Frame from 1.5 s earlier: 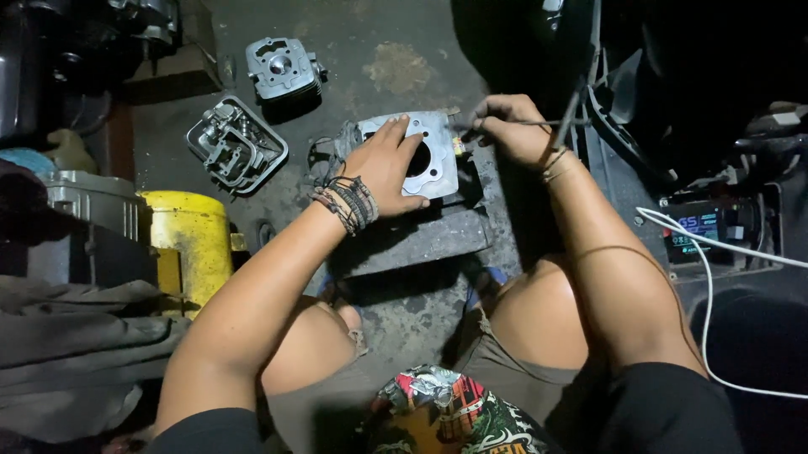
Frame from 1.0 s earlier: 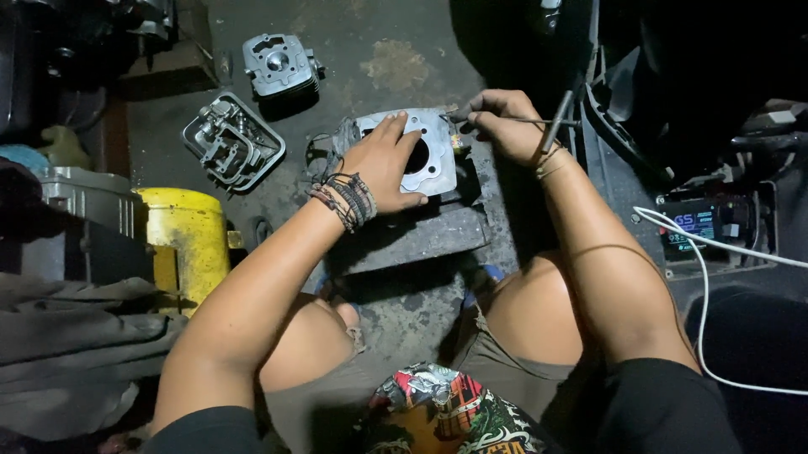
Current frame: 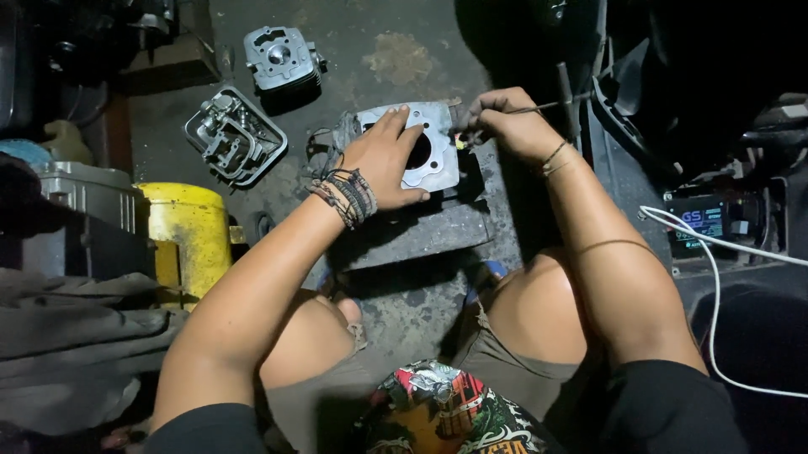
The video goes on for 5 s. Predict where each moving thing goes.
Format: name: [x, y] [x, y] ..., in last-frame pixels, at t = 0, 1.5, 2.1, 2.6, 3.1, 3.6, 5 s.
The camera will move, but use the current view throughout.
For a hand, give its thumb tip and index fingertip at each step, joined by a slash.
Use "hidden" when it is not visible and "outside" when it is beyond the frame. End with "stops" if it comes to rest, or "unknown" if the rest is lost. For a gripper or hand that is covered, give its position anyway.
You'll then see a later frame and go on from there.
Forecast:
T-handle socket wrench: [533, 110] [531, 133] [529, 134] [526, 126] [519, 133] [524, 130] [526, 127]

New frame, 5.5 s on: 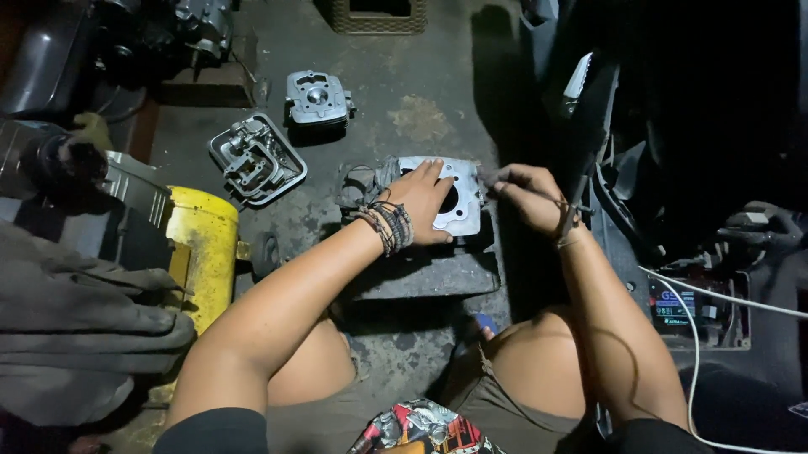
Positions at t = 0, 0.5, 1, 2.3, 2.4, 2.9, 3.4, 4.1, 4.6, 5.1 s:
T-handle socket wrench: [540, 195] [539, 200] [542, 197] [556, 202] [556, 197] [553, 200] [553, 199] [545, 201] [549, 202] [545, 195]

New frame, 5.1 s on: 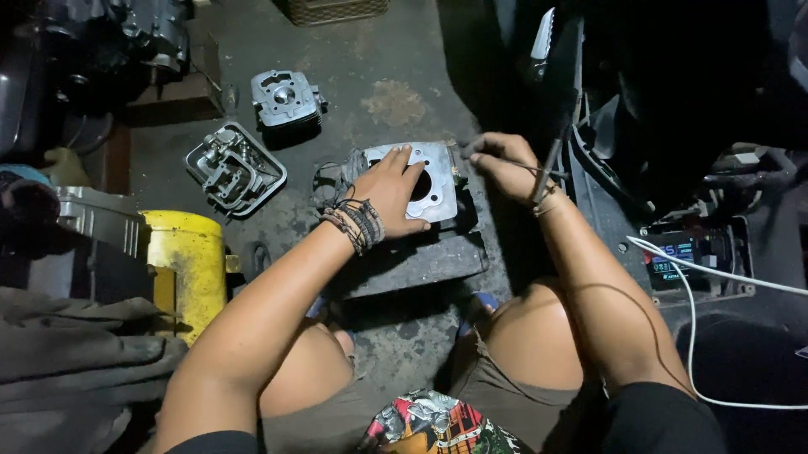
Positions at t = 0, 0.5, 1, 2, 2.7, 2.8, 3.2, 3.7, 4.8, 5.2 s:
T-handle socket wrench: [520, 164] [517, 168] [518, 172] [513, 173] [515, 172] [508, 176] [509, 173] [513, 174] stops
right hand: [472, 157]/[467, 153] [475, 144]/[458, 149] [474, 166]/[464, 173] [472, 158]/[465, 159] [472, 155]/[465, 160] [468, 162]/[462, 173] [469, 155]/[462, 158] [467, 163]/[457, 163] [477, 154]/[471, 161] [477, 165]/[464, 167]

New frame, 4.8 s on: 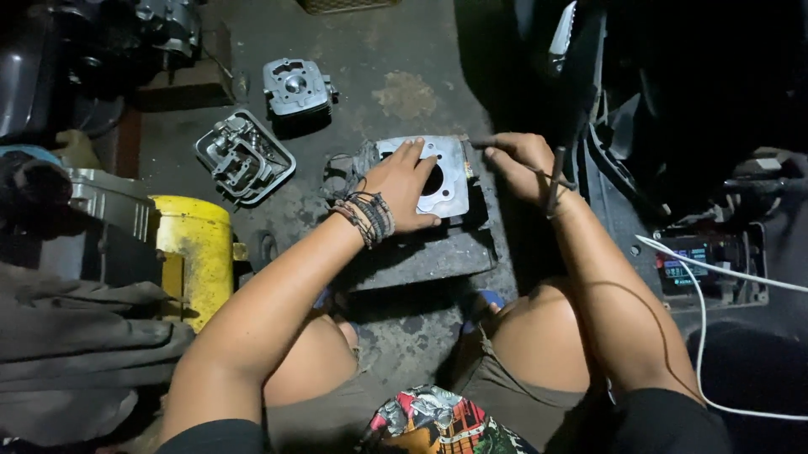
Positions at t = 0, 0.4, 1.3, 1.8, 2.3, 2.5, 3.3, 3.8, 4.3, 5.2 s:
right hand: [490, 151]/[483, 158] [489, 162]/[475, 164] [485, 161]/[479, 172] [494, 147]/[486, 157] [480, 164]/[468, 167] [488, 159]/[477, 158] [487, 159]/[478, 165] [478, 169]/[468, 175] [484, 162]/[480, 167] [491, 158]/[482, 160]

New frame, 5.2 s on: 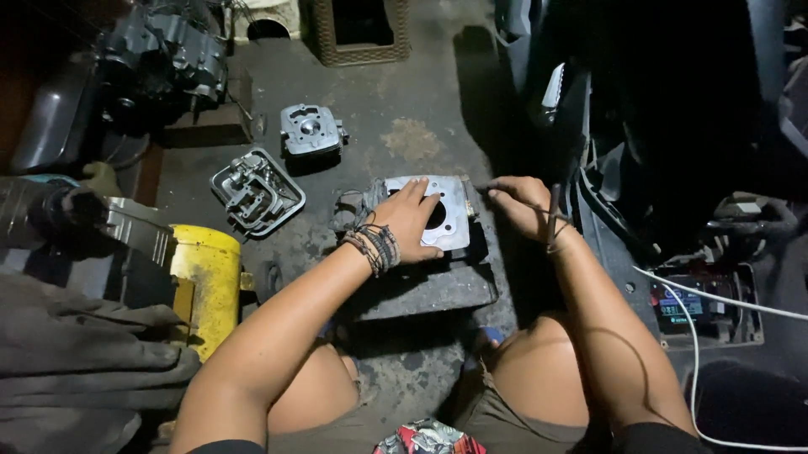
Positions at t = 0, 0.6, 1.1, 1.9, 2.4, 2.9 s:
T-handle socket wrench: [530, 207] [523, 210] [516, 220] [497, 221] [500, 227] [494, 222]
right hand: [495, 193]/[486, 195] [487, 204]/[488, 206] [482, 207]/[468, 202] [476, 217]/[478, 213] [475, 213]/[465, 205] [470, 212]/[463, 198]

